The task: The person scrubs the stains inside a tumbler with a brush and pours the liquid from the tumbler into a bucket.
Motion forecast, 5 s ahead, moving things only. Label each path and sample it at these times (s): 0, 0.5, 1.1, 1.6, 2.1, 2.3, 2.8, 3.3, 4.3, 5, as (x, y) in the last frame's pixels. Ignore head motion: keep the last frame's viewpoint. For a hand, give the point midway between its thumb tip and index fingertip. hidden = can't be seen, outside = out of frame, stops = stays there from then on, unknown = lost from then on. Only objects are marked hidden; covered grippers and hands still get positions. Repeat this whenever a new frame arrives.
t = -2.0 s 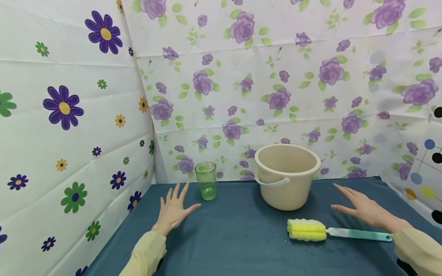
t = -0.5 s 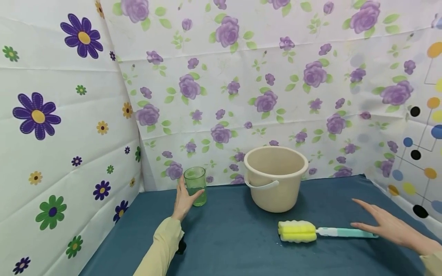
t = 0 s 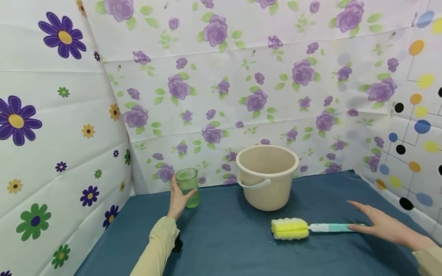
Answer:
green transparent tumbler: (189, 188) (188, 188) (188, 188) (190, 191) (192, 195) (193, 197) (196, 204) (204, 215) (207, 222) (208, 221)
yellow sponge brush with teal handle: (318, 228) (318, 228) (318, 228) (318, 228) (318, 228) (318, 228) (318, 228) (318, 226) (318, 223) (315, 216)
left hand: (184, 180) (184, 179) (184, 179) (186, 181) (187, 186) (188, 188) (192, 193) (199, 204) (200, 210) (202, 210)
right hand: (342, 211) (341, 220) (338, 224) (338, 224) (337, 225) (338, 226) (342, 227) (341, 227) (344, 220) (339, 208)

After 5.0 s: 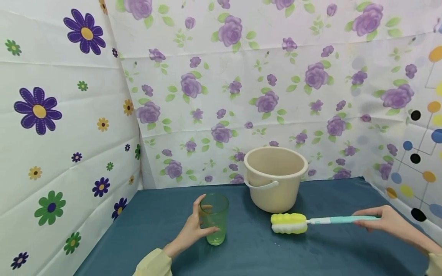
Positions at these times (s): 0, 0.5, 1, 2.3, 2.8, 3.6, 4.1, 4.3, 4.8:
green transparent tumbler: (215, 219) (214, 221) (212, 227) (216, 229) (218, 230) (217, 230) (217, 232) (218, 231) (219, 229)
yellow sponge brush with teal handle: (323, 221) (323, 219) (318, 217) (297, 203) (290, 206) (276, 215) (268, 217) (266, 217) (261, 217)
left hand: (209, 208) (212, 208) (213, 216) (219, 219) (223, 221) stops
right hand: (348, 214) (349, 213) (345, 212) (324, 195) (317, 198) (302, 206) (292, 208) (290, 209) (284, 209)

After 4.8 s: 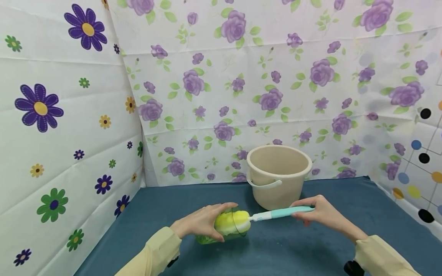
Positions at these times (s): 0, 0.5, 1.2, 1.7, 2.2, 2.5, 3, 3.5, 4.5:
yellow sponge brush with teal handle: (264, 216) (255, 219) (250, 219) (251, 221) (255, 218) (256, 220) (260, 216) (263, 214) (265, 217)
right hand: (287, 209) (277, 212) (273, 213) (273, 214) (277, 210) (278, 211) (283, 207) (286, 206) (288, 207)

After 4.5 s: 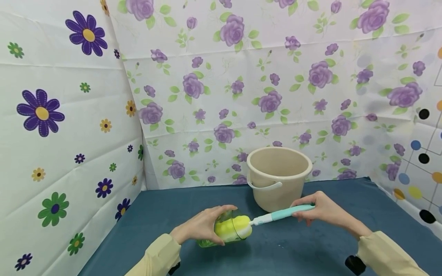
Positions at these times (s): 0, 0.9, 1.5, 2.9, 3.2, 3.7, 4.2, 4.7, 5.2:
yellow sponge brush with teal handle: (265, 219) (258, 216) (252, 219) (253, 218) (253, 221) (255, 218) (254, 221) (258, 217) (258, 218)
right hand: (288, 209) (281, 207) (274, 212) (274, 210) (275, 213) (277, 210) (276, 213) (280, 210) (281, 210)

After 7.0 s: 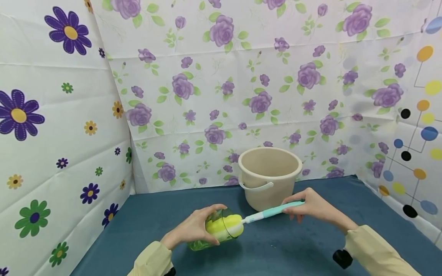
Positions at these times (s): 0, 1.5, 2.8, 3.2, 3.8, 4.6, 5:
yellow sponge brush with teal handle: (256, 217) (258, 211) (249, 217) (248, 220) (248, 217) (250, 216) (246, 220)
right hand: (280, 206) (282, 202) (271, 208) (271, 211) (271, 209) (272, 207) (268, 211)

